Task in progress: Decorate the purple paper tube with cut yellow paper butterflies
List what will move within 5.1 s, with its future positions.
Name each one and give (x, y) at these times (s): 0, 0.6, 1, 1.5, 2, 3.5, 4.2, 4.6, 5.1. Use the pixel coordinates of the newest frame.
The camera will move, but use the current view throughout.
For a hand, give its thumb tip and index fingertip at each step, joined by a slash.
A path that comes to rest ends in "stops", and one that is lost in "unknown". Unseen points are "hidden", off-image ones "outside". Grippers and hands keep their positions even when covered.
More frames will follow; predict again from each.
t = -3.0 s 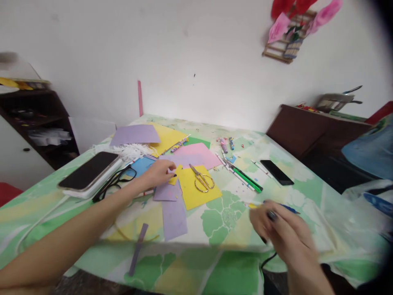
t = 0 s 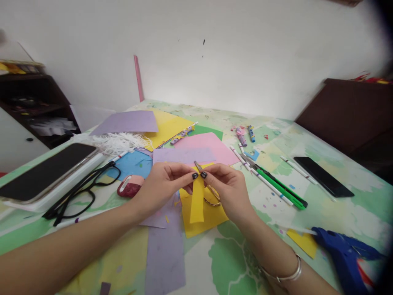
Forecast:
short wide yellow paper strip: (197, 201) (193, 201) (187, 202) (185, 204) (185, 199) (203, 203) stops
left hand: (199, 177)/(200, 178) (198, 178)/(198, 182) (195, 177)/(195, 187) (194, 177)/(193, 190) (193, 172)/(194, 182) (169, 142)/(165, 137) (163, 127)/(159, 129) (159, 127)/(158, 130) (158, 129)/(158, 131)
right hand: (202, 174)/(202, 175) (201, 176)/(201, 176) (198, 179)/(198, 179) (196, 179)/(197, 182) (201, 175)/(198, 179) (203, 178)/(201, 176) (203, 181)/(200, 177) stops

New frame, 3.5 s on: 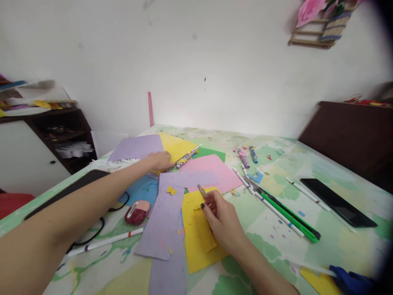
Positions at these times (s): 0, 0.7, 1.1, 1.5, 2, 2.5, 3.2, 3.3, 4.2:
left hand: (174, 165)/(171, 161) (169, 152)/(166, 153) (166, 152)/(165, 154) (165, 154)/(165, 155) (166, 155)/(166, 157) (166, 156)/(165, 157) (169, 159)/(172, 153) (168, 156)/(165, 153) (167, 158)/(163, 155)
right hand: (205, 205)/(204, 203) (206, 208)/(203, 204) (205, 209)/(202, 204) (205, 210)/(201, 203) (205, 211)/(200, 203) (205, 211)/(200, 203) (205, 212)/(200, 203) (205, 212)/(200, 203) (206, 215)/(200, 207)

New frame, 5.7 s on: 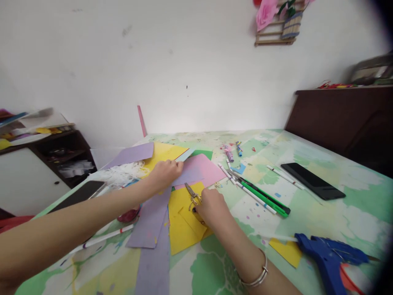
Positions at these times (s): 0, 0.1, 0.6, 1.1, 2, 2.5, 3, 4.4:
gold-handled scissors: (195, 201) (196, 200) (215, 196) (230, 183) outside outside outside outside
light blue paper sheet: (184, 156) (183, 162) (178, 183) (168, 186) (166, 240) (173, 245) stops
narrow purple paper strip: hidden hidden outside hidden hidden hidden outside (118, 201)
left hand: (170, 169)/(176, 171) (167, 179)/(174, 181) (157, 220)/(168, 211) (143, 231)/(150, 232) outside unknown
right hand: (200, 206)/(201, 202) (201, 206)/(202, 202) (213, 195)/(216, 195) (218, 184)/(224, 189) outside outside unknown

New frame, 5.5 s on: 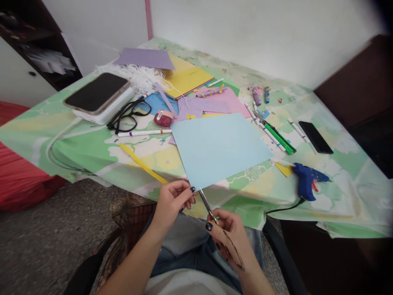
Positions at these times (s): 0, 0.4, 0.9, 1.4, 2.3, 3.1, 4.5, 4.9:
gold-handled scissors: (215, 221) (214, 217) (213, 215) (212, 214) (212, 214) (212, 214) (212, 217) (214, 215)
right hand: (202, 227)/(209, 227) (200, 221)/(206, 221) (199, 217)/(205, 219) (199, 215)/(205, 219) (196, 217)/(204, 218) (196, 217)/(206, 217) (196, 215)/(203, 218) (200, 217)/(206, 218)

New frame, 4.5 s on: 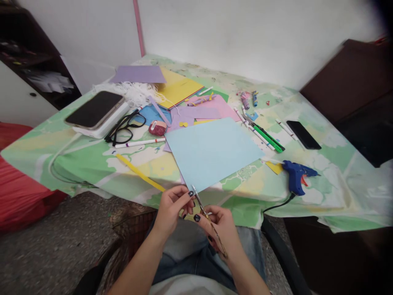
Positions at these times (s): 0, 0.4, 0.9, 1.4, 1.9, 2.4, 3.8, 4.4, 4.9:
gold-handled scissors: (207, 218) (209, 215) (221, 202) (228, 193) (244, 193) (272, 203) (249, 201) (248, 201) (246, 198)
light blue paper sheet: (211, 151) (211, 151) (210, 149) (210, 151) (211, 161) (205, 146) (217, 149) stops
left hand: (195, 193)/(194, 199) (194, 192)/(191, 196) (185, 188)/(184, 190) (197, 194)/(196, 197) (204, 189)/(211, 198) (224, 148)/(215, 139) (244, 148)/(246, 152) (244, 149)/(246, 153) (240, 148)/(244, 151)
right hand: (191, 217)/(200, 220) (195, 218)/(203, 219) (211, 210)/(215, 214) (216, 191)/(220, 194) (226, 192)/(233, 190) (257, 194)/(253, 202) (236, 192)/(236, 202) (236, 190)/(235, 202) (233, 189)/(235, 201)

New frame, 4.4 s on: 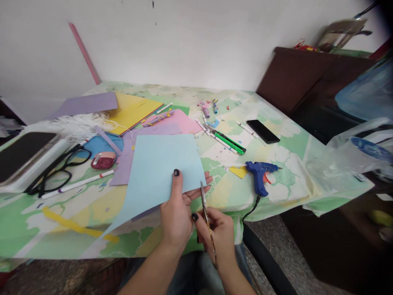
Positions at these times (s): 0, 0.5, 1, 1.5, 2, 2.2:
gold-handled scissors: (208, 221) (206, 218) (206, 213) (226, 217) (246, 237) (274, 227)
light blue paper sheet: (163, 172) (162, 171) (162, 168) (169, 171) (169, 177) (169, 178)
left hand: (184, 168)/(195, 169) (183, 167)/(194, 167) (188, 164)/(195, 163) (224, 189)/(222, 176) (224, 192)/(225, 182) (227, 211)/(226, 203)
right hand: (192, 213)/(196, 227) (190, 212)/(196, 225) (191, 207)/(203, 224) (216, 209)/(218, 229) (238, 226)/(231, 246) (255, 217)/(250, 227)

